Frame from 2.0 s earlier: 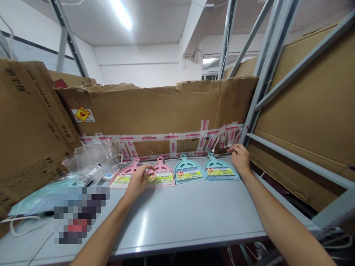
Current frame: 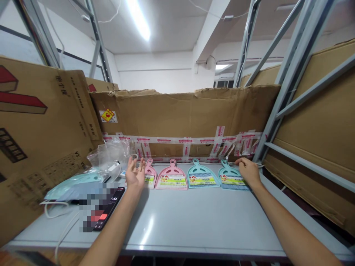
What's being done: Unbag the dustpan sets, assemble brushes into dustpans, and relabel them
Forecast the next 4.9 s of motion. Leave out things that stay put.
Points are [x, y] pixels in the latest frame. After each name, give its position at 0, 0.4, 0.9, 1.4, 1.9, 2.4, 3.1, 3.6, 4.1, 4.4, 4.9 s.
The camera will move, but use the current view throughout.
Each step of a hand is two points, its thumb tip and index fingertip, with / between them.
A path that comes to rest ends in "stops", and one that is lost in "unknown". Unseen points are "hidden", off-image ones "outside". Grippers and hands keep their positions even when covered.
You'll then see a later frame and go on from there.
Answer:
clear plastic bag: [120, 151] [120, 151] [126, 146] [161, 148] [183, 207] [186, 189] [184, 172] [198, 155] [176, 184] [187, 196] [176, 177]
left hand: [136, 161]/[132, 157] [130, 165]/[128, 164] [133, 160]/[133, 159] [152, 161]/[146, 163] [174, 174]/[171, 168] [177, 175]/[175, 171] [174, 173]/[172, 172] [168, 168]/[171, 163] [175, 173]/[176, 168] [178, 178]/[180, 175] [170, 170]/[169, 168]
right hand: [240, 163]/[235, 164] [239, 164]/[235, 165] [239, 164]/[234, 165] [229, 164]/[224, 163] [205, 177]/[194, 174] [198, 176]/[200, 182] [204, 171]/[202, 168] [210, 171]/[205, 164] [188, 207]/[183, 181] [195, 175]/[197, 162] [210, 169]/[208, 167]

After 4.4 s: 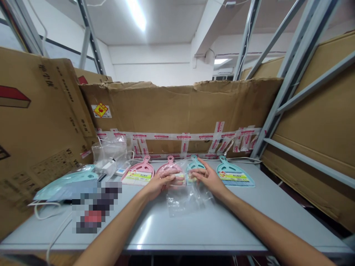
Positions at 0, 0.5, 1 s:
clear plastic bag: [186, 194] [174, 175] [169, 174]
left hand: [175, 176]/[178, 172] [168, 167]/[167, 165] [160, 164]/[159, 162]
right hand: [193, 172]/[196, 158] [208, 165]/[207, 163] [212, 166]/[208, 165]

